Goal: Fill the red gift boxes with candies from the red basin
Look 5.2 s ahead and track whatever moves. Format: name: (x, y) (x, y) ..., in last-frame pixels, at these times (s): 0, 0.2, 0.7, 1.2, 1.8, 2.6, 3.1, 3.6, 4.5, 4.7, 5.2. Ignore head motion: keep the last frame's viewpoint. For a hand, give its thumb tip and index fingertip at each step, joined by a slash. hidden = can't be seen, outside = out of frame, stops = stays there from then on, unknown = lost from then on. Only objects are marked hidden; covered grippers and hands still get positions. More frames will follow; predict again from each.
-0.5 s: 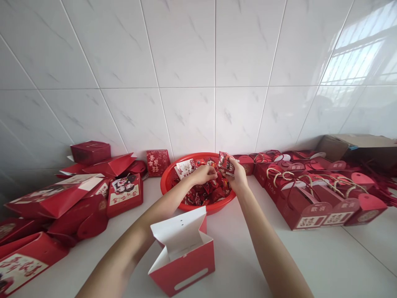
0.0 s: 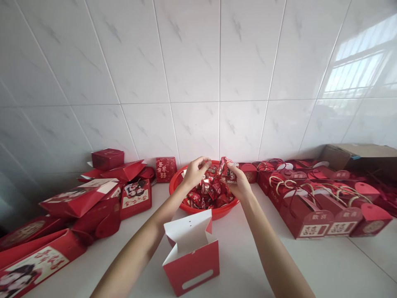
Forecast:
red gift box with window: (192, 255) (192, 255) (192, 255) (201, 249) (205, 243) (204, 243) (202, 244) (202, 244) (200, 246) (201, 245) (203, 251)
handful of red wrapped candies: (227, 171) (219, 173) (217, 194) (202, 202) (203, 196) (205, 198) (199, 213) hidden hidden hidden hidden
left hand: (212, 161)/(212, 163) (204, 160)/(203, 161) (184, 227)/(184, 229) (189, 242)/(203, 212) (189, 231)/(205, 204) (191, 228)/(205, 204) (190, 228)/(206, 204) (191, 227)/(206, 206) (192, 230)/(204, 212) (195, 225)/(205, 206) (201, 210)/(206, 188)
right hand: (225, 164)/(227, 167) (212, 168)/(214, 171) (201, 204)/(204, 195) (197, 218)/(204, 208) (199, 206)/(206, 201) (196, 201)/(201, 204) (202, 216)/(205, 225) (207, 197)/(190, 207) (192, 210)/(186, 203) (201, 196)/(199, 190) (218, 222)/(216, 209)

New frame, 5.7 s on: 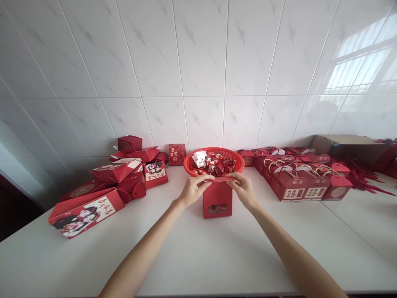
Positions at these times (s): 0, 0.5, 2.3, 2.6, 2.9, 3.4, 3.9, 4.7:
red gift box with window: (217, 199) (219, 202) hidden hidden hidden (345, 177) stops
red gift box with cartoon couple: (87, 212) (87, 212) (87, 212) (90, 213) (127, 204) (219, 204) (209, 187) (214, 199)
right hand: (227, 179)/(225, 178) (228, 183)/(227, 186) unknown

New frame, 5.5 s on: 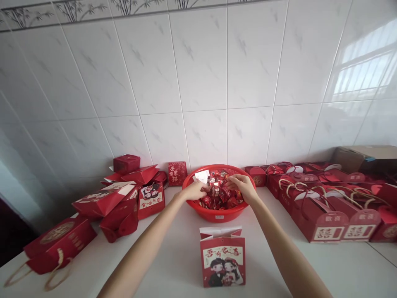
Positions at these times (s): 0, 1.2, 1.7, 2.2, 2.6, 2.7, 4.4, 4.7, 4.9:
left hand: (206, 195)/(210, 195) (210, 182)/(208, 189) (206, 202)/(206, 194) (207, 184)/(203, 177) (199, 174)/(195, 172) (199, 174)/(195, 172) (200, 190)/(205, 181) unknown
right hand: (226, 176)/(227, 181) (220, 185)/(221, 185) (227, 180)/(229, 179) (226, 181)/(227, 181) (225, 183)/(225, 182) (224, 183)/(224, 181) (236, 173)/(240, 173) stops

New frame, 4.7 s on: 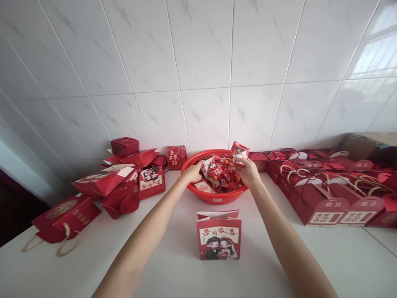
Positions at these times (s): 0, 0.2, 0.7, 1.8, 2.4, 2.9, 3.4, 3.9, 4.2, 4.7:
bunch of red and white candy packets: (239, 153) (238, 153) (238, 153) (234, 155) (228, 157) (228, 157) (234, 156) stops
right hand: (236, 158)/(238, 157) (235, 158)/(237, 157) (234, 158)/(236, 157) (230, 159)/(232, 158) (224, 162)/(227, 159) (226, 160)/(228, 158) stops

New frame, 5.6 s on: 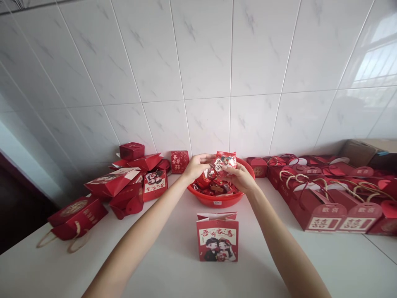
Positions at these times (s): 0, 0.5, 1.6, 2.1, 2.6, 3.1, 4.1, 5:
bunch of red and white candy packets: (225, 163) (239, 153) (235, 156) (225, 169) (243, 184) (227, 196) (219, 191) hidden
left hand: (217, 165)/(217, 158) (209, 192)/(206, 189) (214, 170)/(210, 167) (204, 169)/(202, 168) (216, 212)/(219, 211) (219, 233)/(225, 208) (218, 235)/(220, 208) (217, 236)/(222, 206)
right hand: (222, 166)/(222, 165) (235, 157)/(236, 158) (231, 160)/(231, 160) (224, 178)/(223, 170) (244, 201)/(241, 190) (229, 215)/(219, 201) (213, 207)/(219, 201) (215, 231)/(212, 224)

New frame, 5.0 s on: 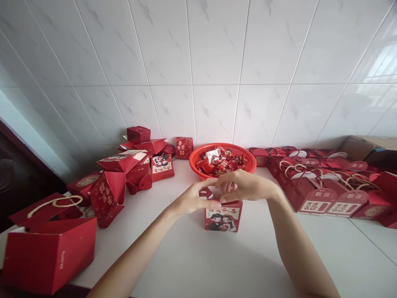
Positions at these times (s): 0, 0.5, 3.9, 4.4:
red gift box with window: hidden hidden (164, 210) (206, 190)
left hand: (223, 206)/(226, 184) (220, 201)/(224, 184) (143, 204)/(146, 196) (190, 171)/(190, 165)
right hand: (220, 201)/(218, 197) (228, 185)/(224, 172) (231, 185)/(228, 176) (216, 169)/(216, 170)

